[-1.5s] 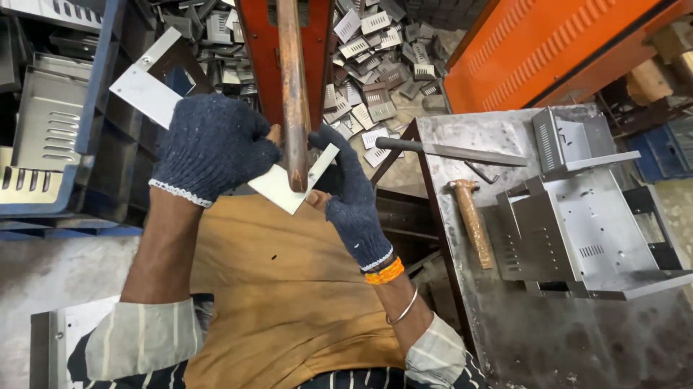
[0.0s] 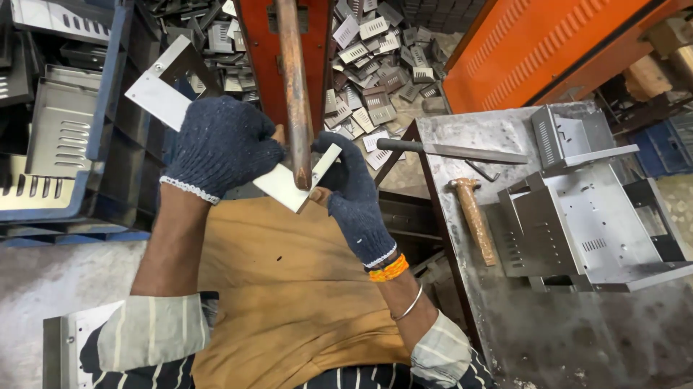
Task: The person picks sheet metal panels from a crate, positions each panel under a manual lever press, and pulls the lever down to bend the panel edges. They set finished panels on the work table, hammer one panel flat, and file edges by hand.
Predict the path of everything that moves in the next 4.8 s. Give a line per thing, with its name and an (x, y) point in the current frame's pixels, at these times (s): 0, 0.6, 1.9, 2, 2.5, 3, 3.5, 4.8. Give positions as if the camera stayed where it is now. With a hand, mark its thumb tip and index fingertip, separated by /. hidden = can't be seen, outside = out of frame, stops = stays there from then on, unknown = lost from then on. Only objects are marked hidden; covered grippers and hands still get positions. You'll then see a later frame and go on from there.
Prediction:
louvered sheet metal enclosure: (222, 135) (224, 135) (241, 197) (248, 209) (399, 279) (654, 230) (594, 213) (594, 213)
perforated bent metal chassis: (76, 346) (76, 346) (76, 346) (76, 346) hidden hidden hidden outside
left hand: (278, 140)/(264, 141) (275, 147)/(264, 144) (295, 196)/(273, 206) (301, 218)/(281, 225) (489, 331)/(465, 333) (506, 312)/(516, 292) (450, 253)/(450, 243) (104, 327)/(84, 323)
right hand: (306, 194)/(325, 138) (305, 197)/(323, 142) (325, 239)/(348, 172) (338, 256)/(357, 185) (572, 269)/(541, 273) (599, 220)/(638, 213) (541, 213)/(557, 200) (166, 338)/(150, 311)

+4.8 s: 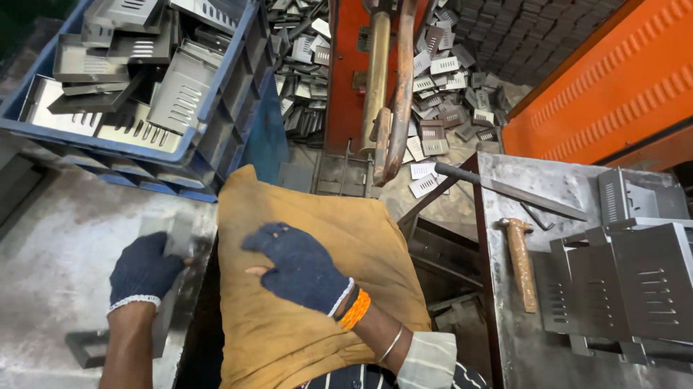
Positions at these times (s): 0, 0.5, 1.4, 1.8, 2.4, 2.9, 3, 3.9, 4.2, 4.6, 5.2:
perforated bent metal chassis: (146, 292) (233, 215) (278, 166) (278, 167) (433, 65) (461, 123) (420, 125) (416, 140) (413, 144) (403, 149) (403, 155)
small louvered metal panel: (182, 92) (182, 92) (195, 78) (201, 78) (203, 140) (311, 201) (308, 199) (337, 203) (346, 193) stops
left hand: (184, 258)/(169, 251) (292, 220)/(288, 212) (198, 105)/(175, 81) (192, 94)/(177, 95) (168, 146)/(192, 110) (303, 189)/(334, 187) (305, 193)/(332, 190) (311, 178)/(344, 193) (325, 159)/(354, 163) (324, 158)/(353, 166) (323, 157)/(353, 156)
right hand: (252, 273)/(247, 245) (299, 249)/(281, 177) (302, 217)/(331, 192) (299, 221)/(322, 206) (400, 179)/(440, 161) (473, 163)/(470, 143) (442, 168)/(440, 146) (411, 200)/(424, 175) (407, 202)/(417, 179) stops

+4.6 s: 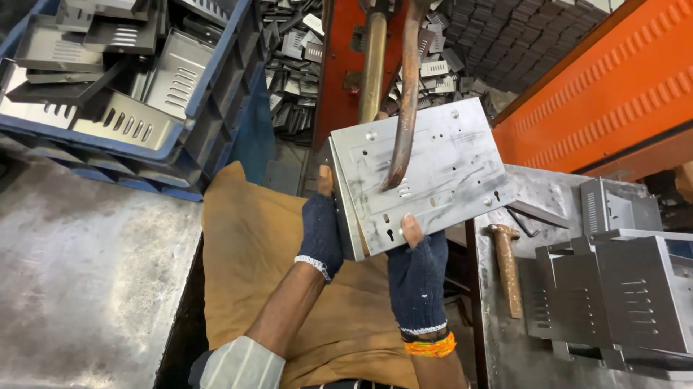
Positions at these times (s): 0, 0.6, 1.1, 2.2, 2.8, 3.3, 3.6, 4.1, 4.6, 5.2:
perforated bent metal chassis: (420, 173) (418, 176) (419, 163) (421, 132) (417, 115) (415, 113) (415, 111) (422, 112) (430, 121) (435, 142)
small louvered metal panel: (343, 203) (342, 200) (342, 193) (343, 158) (344, 138) (344, 135) (343, 135) (344, 143) (358, 168) (396, 212)
left hand: (322, 168)/(351, 176) (321, 167)/(351, 166) (378, 235)/(329, 169) (379, 200)/(329, 143) (376, 173)/(330, 123) (373, 170)/(330, 125) (371, 171)/(329, 126) (375, 178)/(332, 130) (349, 165)/(326, 131) (354, 169)/(369, 145)
right hand: (407, 220)/(420, 191) (407, 222)/(418, 193) (418, 216)/(414, 193) (412, 190)/(416, 170) (410, 165)/(409, 149) (413, 154)/(410, 140) (408, 161)/(406, 148) (414, 160)/(422, 135) (429, 176)/(430, 155) (464, 175)/(456, 155)

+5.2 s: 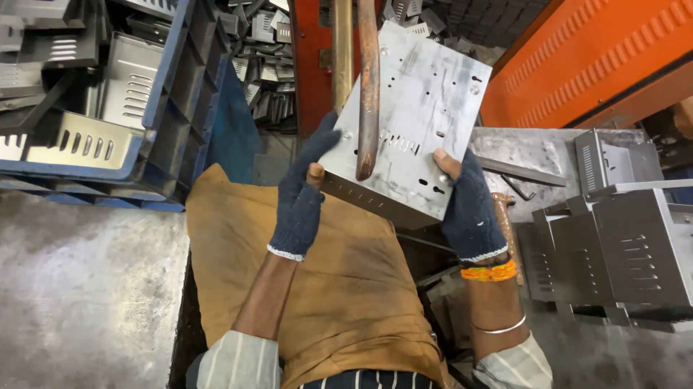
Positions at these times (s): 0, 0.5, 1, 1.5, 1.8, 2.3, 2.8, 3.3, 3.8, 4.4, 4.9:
perforated bent metal chassis: (406, 121) (414, 113) (417, 108) (421, 106) (421, 105) (412, 96) (360, 112) (366, 115) (375, 121) (373, 121) (367, 105)
small louvered metal panel: (374, 202) (382, 199) (383, 197) (389, 197) (401, 192) (399, 190) (381, 192) (385, 194) (392, 196) (390, 197) (387, 189)
ball-peen hammer: (507, 229) (507, 229) (507, 229) (507, 229) (507, 229) (507, 229) (507, 229) (482, 214) (390, 232) (388, 252) (440, 235)
left hand: (320, 164)/(335, 133) (328, 161)/(343, 153) (330, 162)/(343, 153) (335, 161)/(348, 153) (350, 173)/(353, 137) (338, 170)/(335, 131) (329, 136)/(324, 116) (327, 137)/(327, 122) (334, 136)/(339, 136) (333, 138)/(340, 134) (332, 133)/(328, 116)
right hand: (441, 154)/(431, 132) (440, 151)/(440, 124) (451, 154)/(451, 133) (444, 149)/(447, 119) (460, 135)/(448, 109) (452, 123)/(442, 94) (474, 161)/(490, 156) (478, 212)/(482, 212) (374, 245)/(383, 214) (371, 249)/(381, 220) (426, 241)/(432, 212)

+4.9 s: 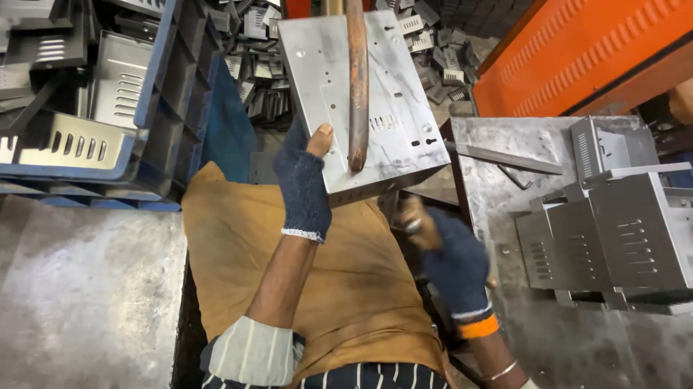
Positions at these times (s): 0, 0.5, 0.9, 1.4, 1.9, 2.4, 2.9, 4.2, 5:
perforated bent metal chassis: (362, 99) (365, 93) (382, 99) (400, 87) (402, 86) (386, 74) (397, 87) (329, 95) (395, 205)
small louvered metal panel: (384, 186) (381, 189) (382, 196) (409, 179) (412, 178) (401, 171) (398, 181) (321, 191) (387, 243)
ball-peen hammer: (433, 238) (482, 203) hidden hidden hidden hidden hidden (506, 230) (505, 228)
left hand: (325, 130)/(322, 112) (326, 129)/(313, 102) (334, 158)/(310, 102) (374, 184)/(347, 113) (379, 184)/(341, 122) (370, 180)/(324, 125) (354, 184)/(328, 130) (276, 185)/(260, 144) (389, 221)/(390, 217)
right hand: (426, 238)/(431, 208) (470, 184)/(476, 176) (431, 119)/(413, 109) (449, 103)/(435, 93) (445, 102)/(429, 85) (438, 91)/(420, 71) (442, 109)/(427, 88) (383, 117)/(370, 100) (464, 205)/(483, 196)

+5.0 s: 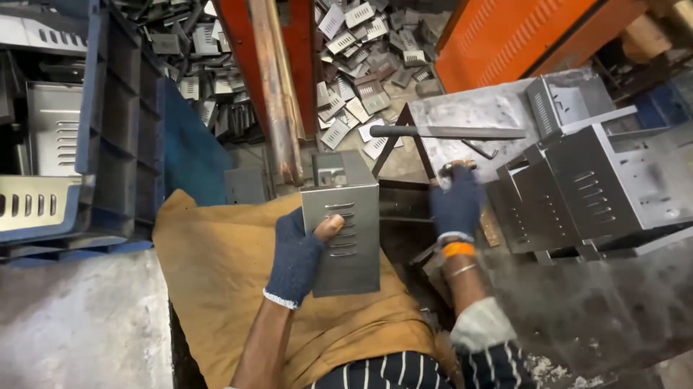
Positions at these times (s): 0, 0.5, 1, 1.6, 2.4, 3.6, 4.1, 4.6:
perforated bent metal chassis: (344, 200) (350, 217) (356, 216) (367, 208) (381, 217) (381, 222) (402, 182) (398, 180)
small louvered metal panel: (342, 240) (352, 228) (359, 227) (369, 214) (382, 224) (382, 230) (401, 183) (399, 177)
ball-peen hammer: (471, 200) (450, 207) (451, 208) (451, 189) (465, 183) (455, 199) (465, 237) (468, 247)
left hand: (339, 218)/(343, 213) (339, 198)/(347, 195) (349, 196)/(356, 193) (360, 182)/(366, 182) (371, 192)/(378, 191) (373, 202)/(378, 199) (398, 191)/(394, 179) (396, 188)/(394, 179)
right hand: (428, 184)/(444, 172) (433, 191)/(438, 181) (445, 195)/(433, 188) (430, 191)/(448, 151) (445, 187)/(468, 148) (440, 210)/(462, 170) (459, 244)/(464, 223) (458, 256)/(475, 221)

